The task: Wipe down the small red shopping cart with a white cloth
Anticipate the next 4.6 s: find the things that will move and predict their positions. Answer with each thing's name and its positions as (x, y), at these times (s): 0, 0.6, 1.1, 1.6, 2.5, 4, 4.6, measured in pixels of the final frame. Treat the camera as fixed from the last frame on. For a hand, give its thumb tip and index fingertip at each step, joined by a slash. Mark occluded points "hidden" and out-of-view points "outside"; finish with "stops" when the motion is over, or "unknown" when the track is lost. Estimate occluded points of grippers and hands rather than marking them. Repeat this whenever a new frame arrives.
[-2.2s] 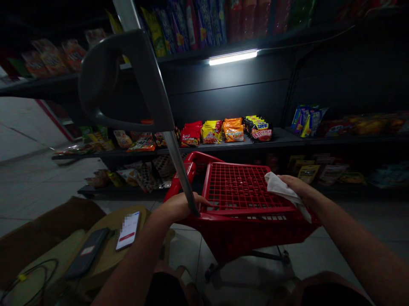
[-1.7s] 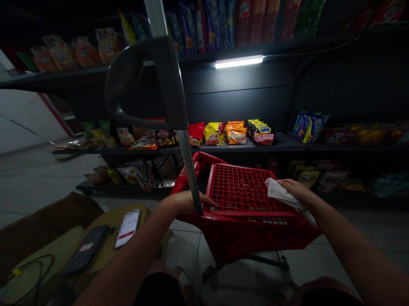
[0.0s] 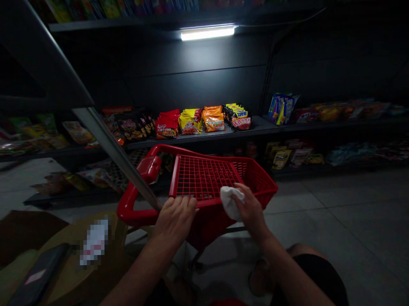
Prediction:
small red shopping cart: (204, 196) (207, 196) (213, 197) (213, 197) (213, 196) (214, 192) (214, 189)
white cloth: (230, 201) (246, 170) (185, 163) (182, 158) (164, 186) (219, 199) (216, 199)
right hand: (234, 195)/(233, 185) (246, 171)/(249, 160) (189, 171)/(181, 167) (186, 163)/(179, 158) (172, 188)/(160, 188) (226, 209)/(219, 198) (225, 204)/(220, 196)

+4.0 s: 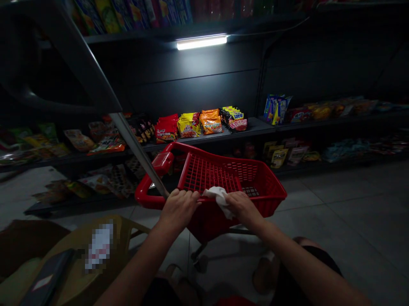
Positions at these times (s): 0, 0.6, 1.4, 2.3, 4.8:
small red shopping cart: (214, 191) (214, 188) (216, 189) (217, 183) (215, 182)
white cloth: (219, 198) (216, 199) (227, 194) (214, 200) hidden
left hand: (198, 200)/(196, 199) (200, 200)/(195, 200) (205, 198)/(200, 199) (215, 197)/(209, 195) (217, 195)/(209, 196)
right hand: (226, 207)/(219, 196) (226, 203)/(220, 195) (237, 199)/(232, 190) (218, 215)/(214, 212) unknown

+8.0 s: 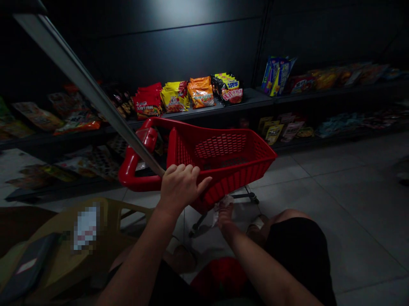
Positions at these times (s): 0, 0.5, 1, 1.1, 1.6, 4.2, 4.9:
white cloth: hidden hidden hidden (200, 215) (204, 214) (261, 178) (247, 186)
left hand: (208, 178)/(196, 178) (210, 177)/(198, 177) (209, 177)/(196, 176) (209, 177)/(196, 175) (207, 175)/(195, 175) (200, 175)/(192, 175) (197, 176)/(186, 176)

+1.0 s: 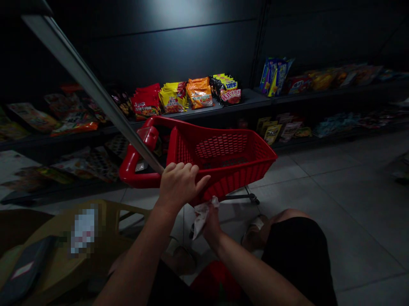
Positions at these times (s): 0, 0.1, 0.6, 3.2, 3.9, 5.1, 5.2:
white cloth: hidden (199, 214) (204, 213) (260, 177) (246, 185) (244, 190) (224, 203)
left hand: (208, 176)/(195, 175) (208, 176)/(195, 175) (207, 175)/(195, 175) (200, 174)/(192, 175) (196, 175)/(185, 176) (198, 174)/(189, 177) (199, 174)/(189, 176)

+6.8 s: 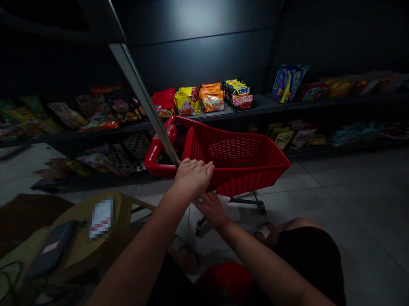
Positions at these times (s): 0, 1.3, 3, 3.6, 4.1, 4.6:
small red shopping cart: (220, 163) (220, 163) (201, 182) (210, 190) stops
white cloth: (220, 201) (233, 199) (245, 223) (201, 259) stops
left hand: (212, 169)/(212, 165) (186, 166)/(187, 162) (168, 176)/(146, 161) (199, 176)/(198, 169) (213, 179)/(210, 176) (216, 190)/(207, 178)
right hand: (199, 206)/(191, 200) (234, 205)/(228, 202) (254, 223)/(244, 218) (217, 270)/(211, 255) unknown

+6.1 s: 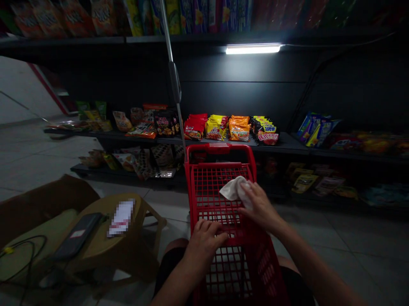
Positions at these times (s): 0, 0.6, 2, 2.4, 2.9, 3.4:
white cloth: (235, 190) (226, 171) (218, 166) (245, 164) (246, 186) (238, 185)
right hand: (241, 207)/(239, 189) (228, 175)/(223, 172) (212, 172)/(206, 168) (248, 169)/(243, 163) (256, 195)/(247, 189) (239, 175)/(243, 172)

